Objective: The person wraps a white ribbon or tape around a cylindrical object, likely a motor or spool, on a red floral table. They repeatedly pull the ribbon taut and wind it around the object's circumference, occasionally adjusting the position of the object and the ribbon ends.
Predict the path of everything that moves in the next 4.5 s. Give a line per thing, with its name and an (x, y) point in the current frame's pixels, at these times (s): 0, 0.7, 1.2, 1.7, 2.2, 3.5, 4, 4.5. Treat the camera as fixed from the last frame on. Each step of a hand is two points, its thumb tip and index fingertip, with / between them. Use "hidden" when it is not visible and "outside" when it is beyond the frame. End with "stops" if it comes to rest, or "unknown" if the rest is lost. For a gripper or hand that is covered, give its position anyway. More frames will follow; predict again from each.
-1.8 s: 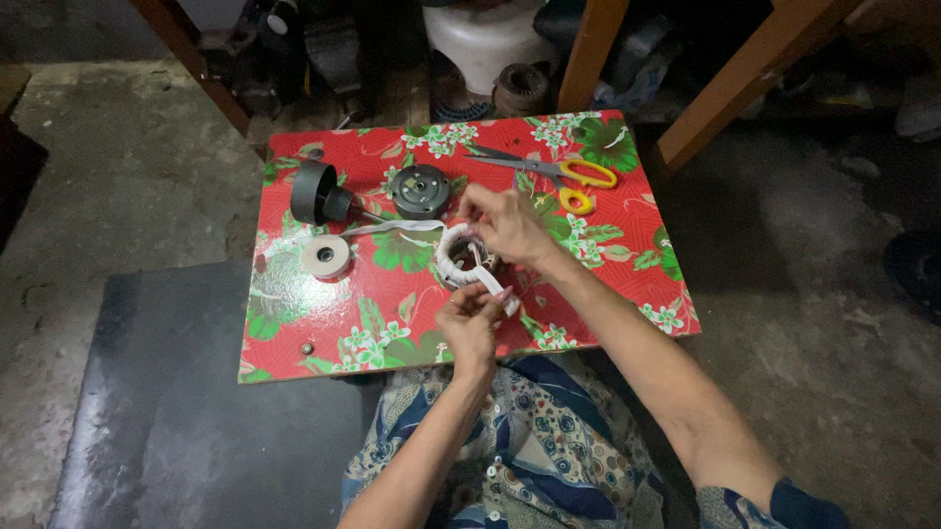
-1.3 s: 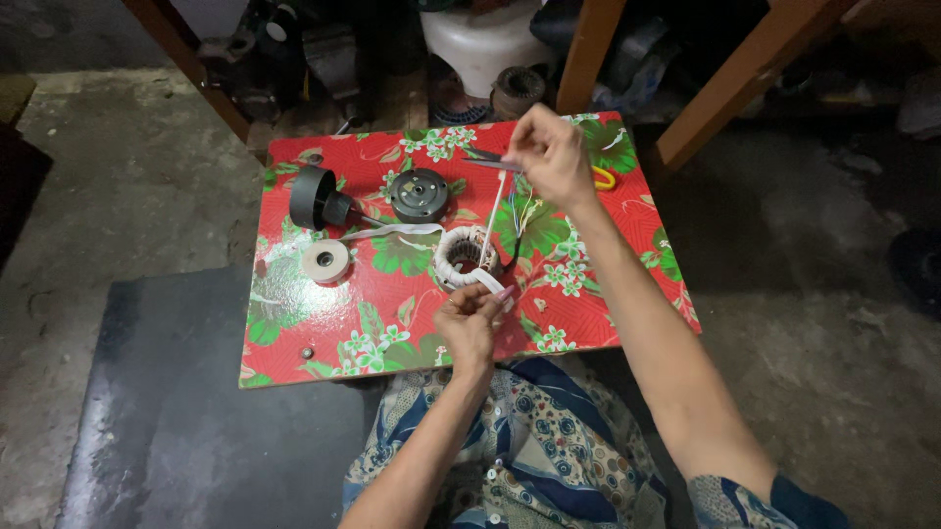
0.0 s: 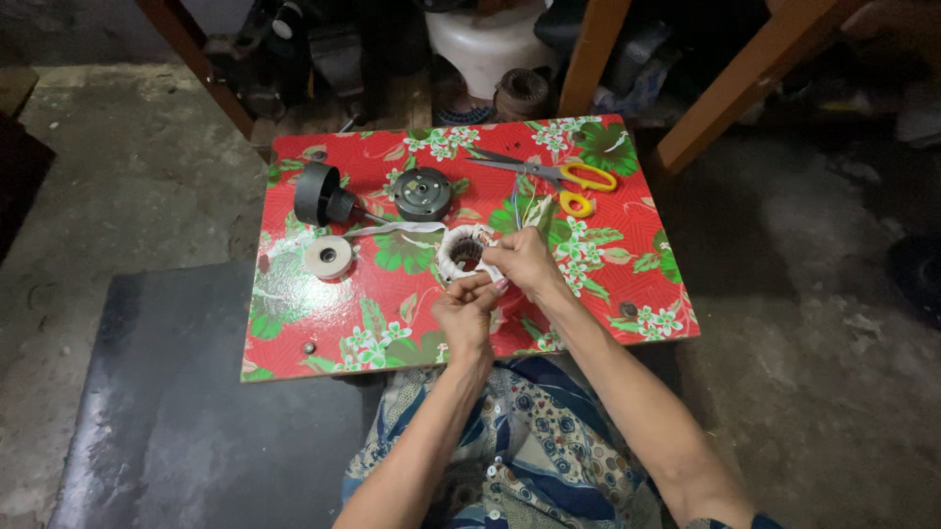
left hand: (500, 288)/(491, 278) (478, 285)/(477, 257) (475, 282)/(476, 264) (473, 277)/(476, 269) (481, 274)/(481, 265) stops
right hand: (488, 257)/(496, 270) (488, 256)/(490, 266) (489, 257)/(494, 267) (488, 256)/(500, 267) (488, 258)/(503, 267) (493, 280)/(497, 285) (495, 305)/(502, 296) (515, 287)/(522, 288)

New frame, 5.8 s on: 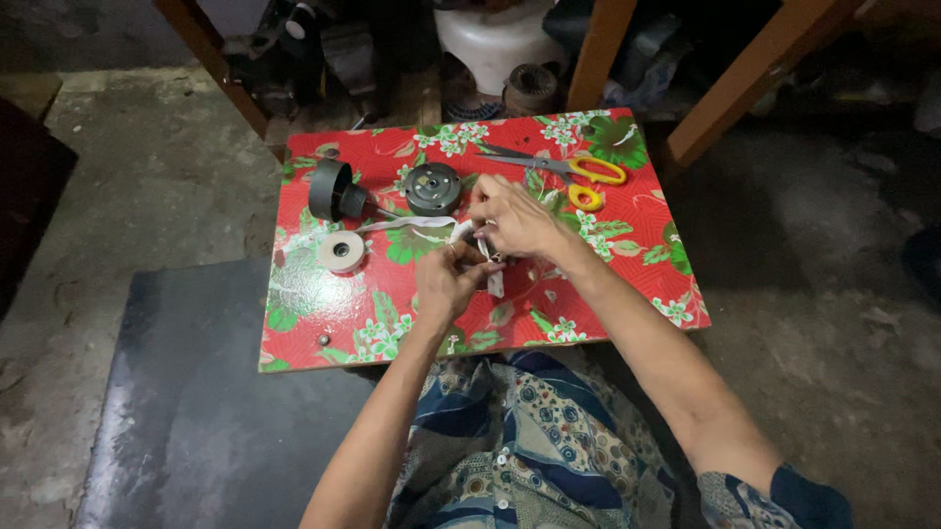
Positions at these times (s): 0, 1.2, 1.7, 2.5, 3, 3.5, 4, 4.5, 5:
white binding ribbon: (488, 257) (493, 256) (496, 273) (496, 273) (486, 257) (480, 244) (476, 239) (474, 232) (478, 223)
right hand: (481, 237)/(485, 226) (499, 284)/(506, 274) (499, 308)/(502, 294) (510, 286)/(511, 281) (485, 246)/(492, 239) (483, 242)/(487, 237) (473, 229)/(476, 217) (469, 214)/(474, 199) (473, 206)/(481, 209)

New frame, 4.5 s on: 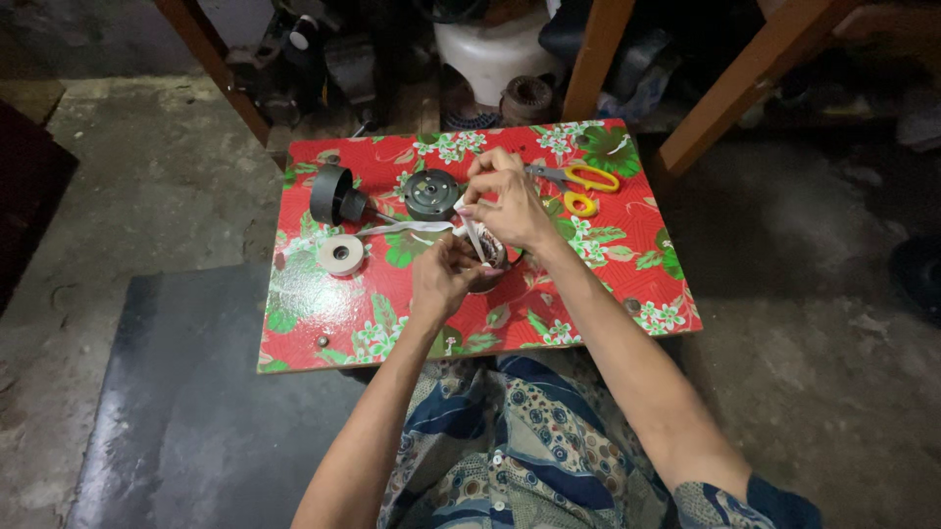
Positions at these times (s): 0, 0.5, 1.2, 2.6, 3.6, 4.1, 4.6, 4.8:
white binding ribbon: (472, 235) (475, 227) (480, 219) (476, 218) (469, 218) (472, 214) stops
left hand: (481, 269)/(470, 254) (497, 266)/(475, 254) (488, 249)/(479, 243) (474, 230)/(473, 235) (468, 189)/(471, 201) (510, 300)/(460, 250) (475, 284)/(469, 259) (488, 277)/(475, 263)
right hand: (468, 217)/(472, 203) (471, 210)/(479, 214) (474, 198)/(485, 204) (485, 254)/(475, 231) (481, 262)/(479, 246) (473, 243)/(471, 242) stops

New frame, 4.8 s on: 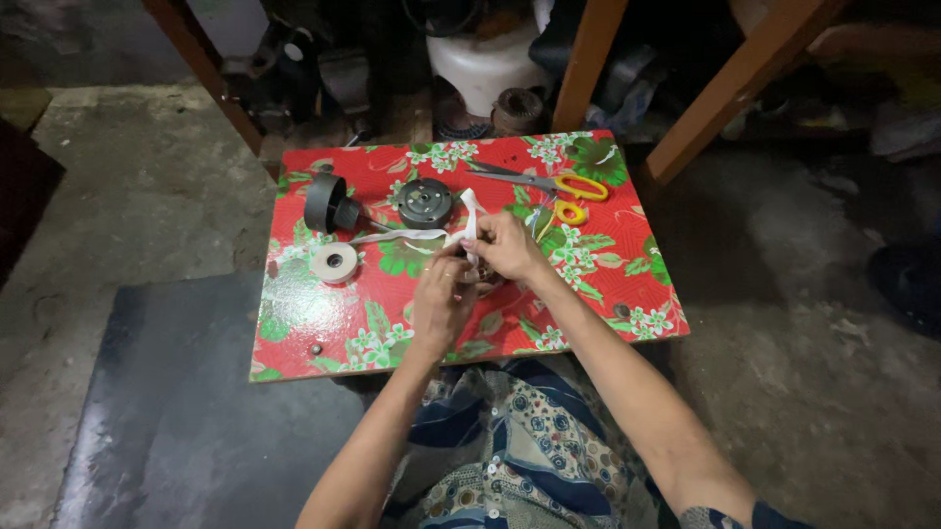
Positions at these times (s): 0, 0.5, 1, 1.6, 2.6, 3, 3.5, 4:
white binding ribbon: (470, 220) (478, 218) (480, 220) (484, 221) (474, 222) (479, 226) (480, 226) (497, 229)
left hand: (482, 283)/(469, 270) (480, 285)/(474, 262) (476, 281)/(469, 275) (477, 283)/(473, 275) (479, 259)/(462, 265) (477, 255)/(475, 258) (475, 245)/(463, 253) (453, 225)/(450, 225)
right hand: (466, 243)/(470, 244) (468, 234)/(473, 237) (468, 233)/(479, 243) (470, 235)/(476, 242) (471, 244)/(470, 239) (477, 229)/(479, 236) (479, 238)/(480, 230) (549, 253)/(554, 229)

